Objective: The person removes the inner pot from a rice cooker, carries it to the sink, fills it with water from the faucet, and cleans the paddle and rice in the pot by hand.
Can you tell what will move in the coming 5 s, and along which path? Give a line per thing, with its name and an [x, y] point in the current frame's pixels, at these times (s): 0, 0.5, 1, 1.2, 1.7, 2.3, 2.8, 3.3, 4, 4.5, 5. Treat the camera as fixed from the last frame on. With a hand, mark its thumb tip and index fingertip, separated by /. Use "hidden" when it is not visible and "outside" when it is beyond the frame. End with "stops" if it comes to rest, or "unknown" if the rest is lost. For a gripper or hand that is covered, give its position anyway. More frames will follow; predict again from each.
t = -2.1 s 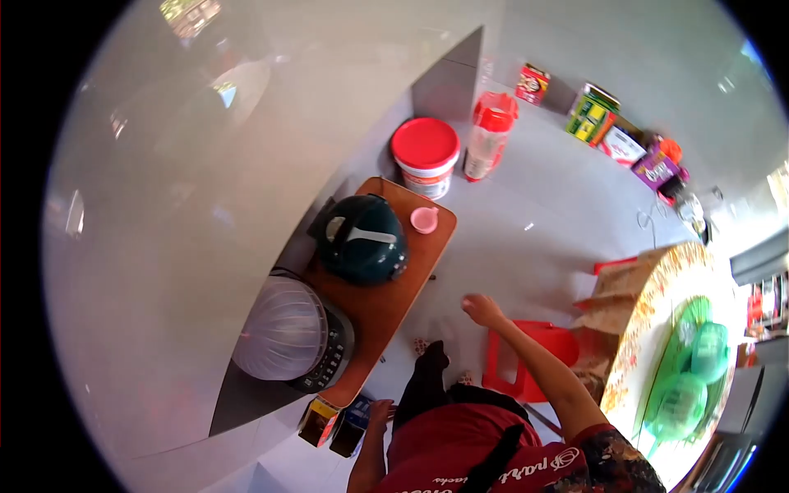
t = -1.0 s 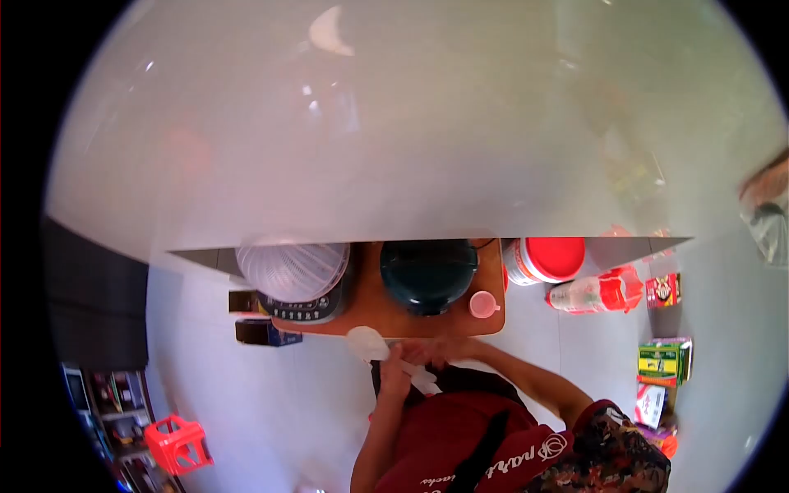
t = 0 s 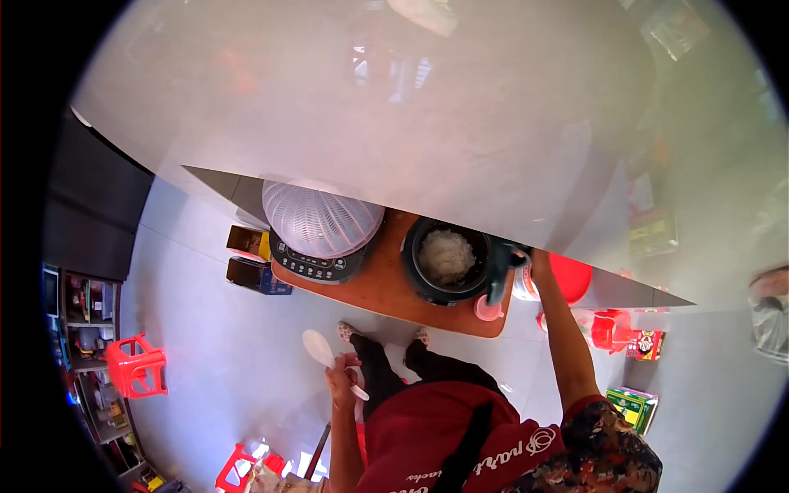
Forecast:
white rice paddle: [328, 360] [380, 303] [424, 254] [424, 254] [421, 245] [304, 348] [185, 438] [169, 424] [145, 432] [157, 468] [162, 481]
dark green rice cooker lid: [503, 267] [524, 277] [526, 269] [526, 269] [526, 269] [526, 269] hidden hidden hidden hidden hidden
dark inner pot with rice: [448, 258] [448, 258] [447, 258] [448, 256] [450, 254] [367, 341] [212, 392] [179, 407] [148, 421] [159, 460] [168, 480]
left hand: [341, 354]/[354, 357] [390, 306]/[397, 316] [425, 270]/[408, 262] [425, 268]/[407, 259] [425, 264]/[409, 261] [312, 368]/[305, 369] [193, 450]/[194, 445] [176, 430]/[170, 427] [150, 448]/[162, 453] [160, 475]/[162, 474] [161, 484]/[165, 482]
right hand: [533, 234]/[523, 229] [558, 256]/[548, 259] [474, 244]/[479, 228] [478, 235]/[485, 216] [485, 227]/[490, 215] [390, 329]/[385, 313] [198, 383]/[187, 369] [161, 393]/[157, 387] [129, 409]/[128, 406] [117, 440]/[112, 435] unknown

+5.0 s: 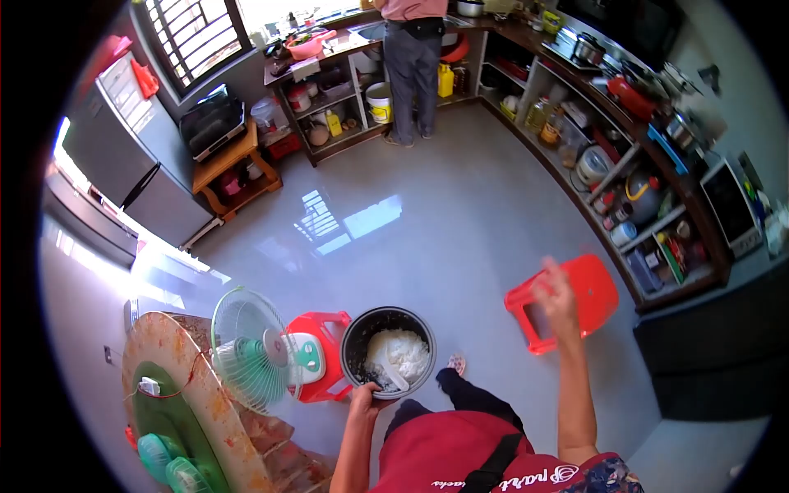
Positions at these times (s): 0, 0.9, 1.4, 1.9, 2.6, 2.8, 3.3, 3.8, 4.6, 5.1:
white rice paddle: [390, 369] [335, 215] [319, 158] [310, 118] [294, 99] [298, 95] [313, 84] [312, 82] [326, 76] [345, 60]
dark inner pot with rice: [388, 352] [329, 207] [312, 156] [302, 117] [290, 98] [295, 93] [309, 83] [307, 82] [321, 75] [342, 58]
left hand: [379, 387]/[383, 376] [320, 231]/[323, 232] [308, 168]/[310, 172] [301, 125]/[304, 127] [283, 102]/[285, 107] [288, 97]/[290, 102] [302, 86]/[304, 91] [302, 85]/[303, 89] [313, 79]/[315, 83] [333, 62]/[335, 65]
right hand: [530, 292]/[539, 266] [460, 274]/[466, 282] [433, 199]/[435, 204] [400, 121]/[400, 124] [351, 104]/[351, 108] [362, 113]/[362, 116] [384, 102]/[383, 104] [374, 102]/[374, 104] [382, 106]/[381, 108] [382, 89]/[383, 92]

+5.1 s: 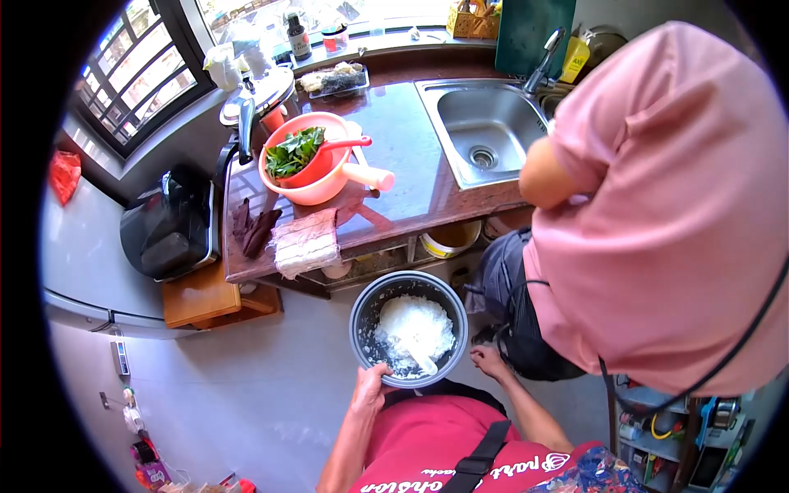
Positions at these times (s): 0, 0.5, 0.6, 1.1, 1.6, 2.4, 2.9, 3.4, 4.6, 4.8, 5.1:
white rice paddle: [419, 354] [459, 291] [468, 272] [491, 180] [513, 150] [535, 121] [533, 117] [540, 96] [514, 142] [516, 140] [507, 118]
dark inner pot with rice: [408, 329] [455, 263] [466, 244] [490, 161] [515, 128] [526, 110] [523, 109] [519, 112] [504, 156] stops
left hand: [389, 371]/[390, 360] [424, 296]/[425, 285] [434, 273]/[434, 262] [461, 180]/[463, 176] [513, 145]/[509, 145] [525, 121]/[517, 123] [525, 121]/[516, 122] [521, 126]/[500, 122] [499, 169]/[486, 164] stops
right hand: [471, 355]/[471, 353] [480, 345]/[479, 346] [485, 345]/[483, 346] [535, 264]/[534, 260] [583, 118]/[579, 117] [560, 74]/[558, 74] [558, 79]/[556, 77] [544, 93]/[541, 88] [524, 142]/[523, 141] [528, 143]/[525, 140] [524, 123]/[517, 117]

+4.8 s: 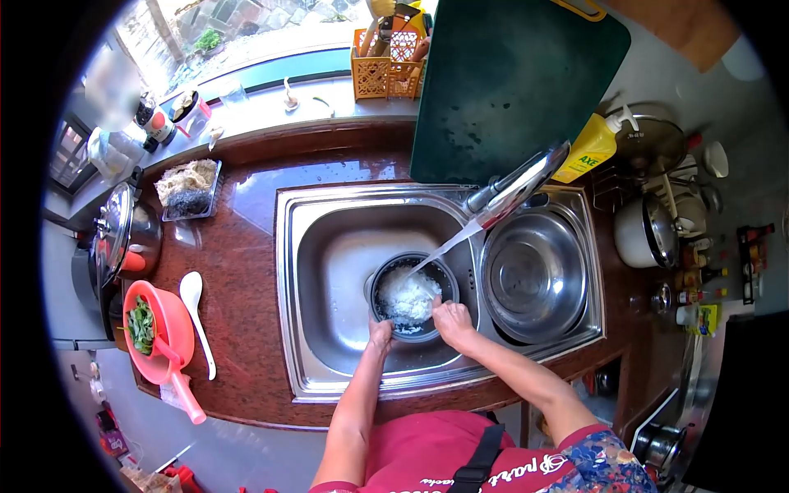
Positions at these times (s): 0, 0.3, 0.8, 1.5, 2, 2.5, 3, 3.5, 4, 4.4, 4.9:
white rice paddle: [424, 299] [413, 272] [422, 278] [433, 297] [435, 297] [436, 277] [411, 290] [404, 287] [404, 293] [401, 301] [415, 295]
right hand: [441, 310]/[441, 299] [439, 286]/[432, 272] [443, 299]/[439, 280] [445, 321]/[447, 302] [446, 323]/[446, 304] [447, 302]/[449, 283] [419, 300]/[410, 295] [415, 289]/[413, 289] [419, 298]/[411, 292] [413, 301]/[408, 298] [428, 302]/[425, 302]

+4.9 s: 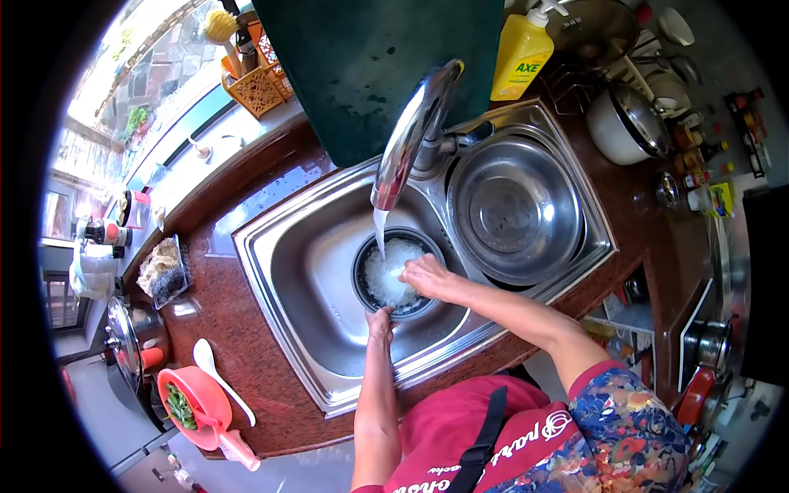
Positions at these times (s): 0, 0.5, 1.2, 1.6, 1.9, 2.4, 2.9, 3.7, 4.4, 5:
white rice paddle: [397, 276] [381, 281] [397, 283] [404, 277] [401, 265] [412, 279] [403, 289] [298, 428] [277, 439] [247, 446]
dark inner pot with rice: [398, 274] [398, 274] [398, 275] [398, 275] [398, 276] [400, 274] [389, 283] [277, 429] [277, 415] [275, 422]
left hand: [392, 307]/[385, 296] [348, 297]/[381, 288] [360, 293]/[385, 289] [362, 293]/[381, 291] [363, 293]/[383, 290] [383, 299]/[378, 294] [374, 321]/[357, 303] [285, 464]/[284, 454] [277, 448]/[273, 435] [272, 450]/[259, 436]
right hand: [411, 278]/[409, 279] [398, 274]/[398, 277] [408, 284]/[412, 285] [420, 282]/[415, 277] [410, 272]/[402, 252] [449, 148]/[483, 122] [463, 264]/[459, 249] [293, 424]/[283, 422] [278, 433]/[276, 428] [255, 437]/[254, 434]

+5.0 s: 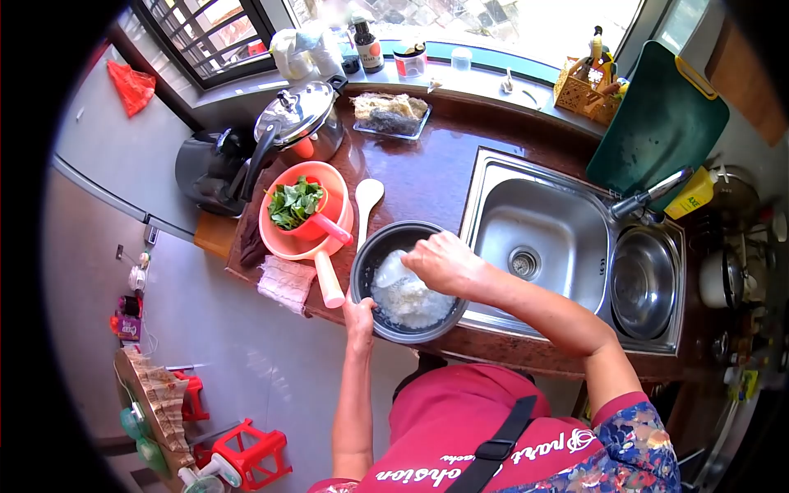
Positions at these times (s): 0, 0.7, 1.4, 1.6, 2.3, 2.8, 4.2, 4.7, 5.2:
white rice paddle: [394, 269] [390, 268] [389, 300] [399, 300] [402, 296] [397, 301] [439, 284] [425, 261] [423, 292]
left hand: [373, 304]/[370, 284] [371, 304]/[369, 283] [348, 284]/[370, 276] [348, 284]/[369, 275] [349, 283]/[370, 273] stops
right hand: [423, 266]/[420, 265] [399, 278]/[403, 278] [403, 295]/[405, 293] [415, 297]/[418, 296] [410, 293]/[412, 291] [412, 310]/[412, 307] [459, 278]/[464, 278] [446, 266]/[448, 267] [443, 292]/[455, 296]

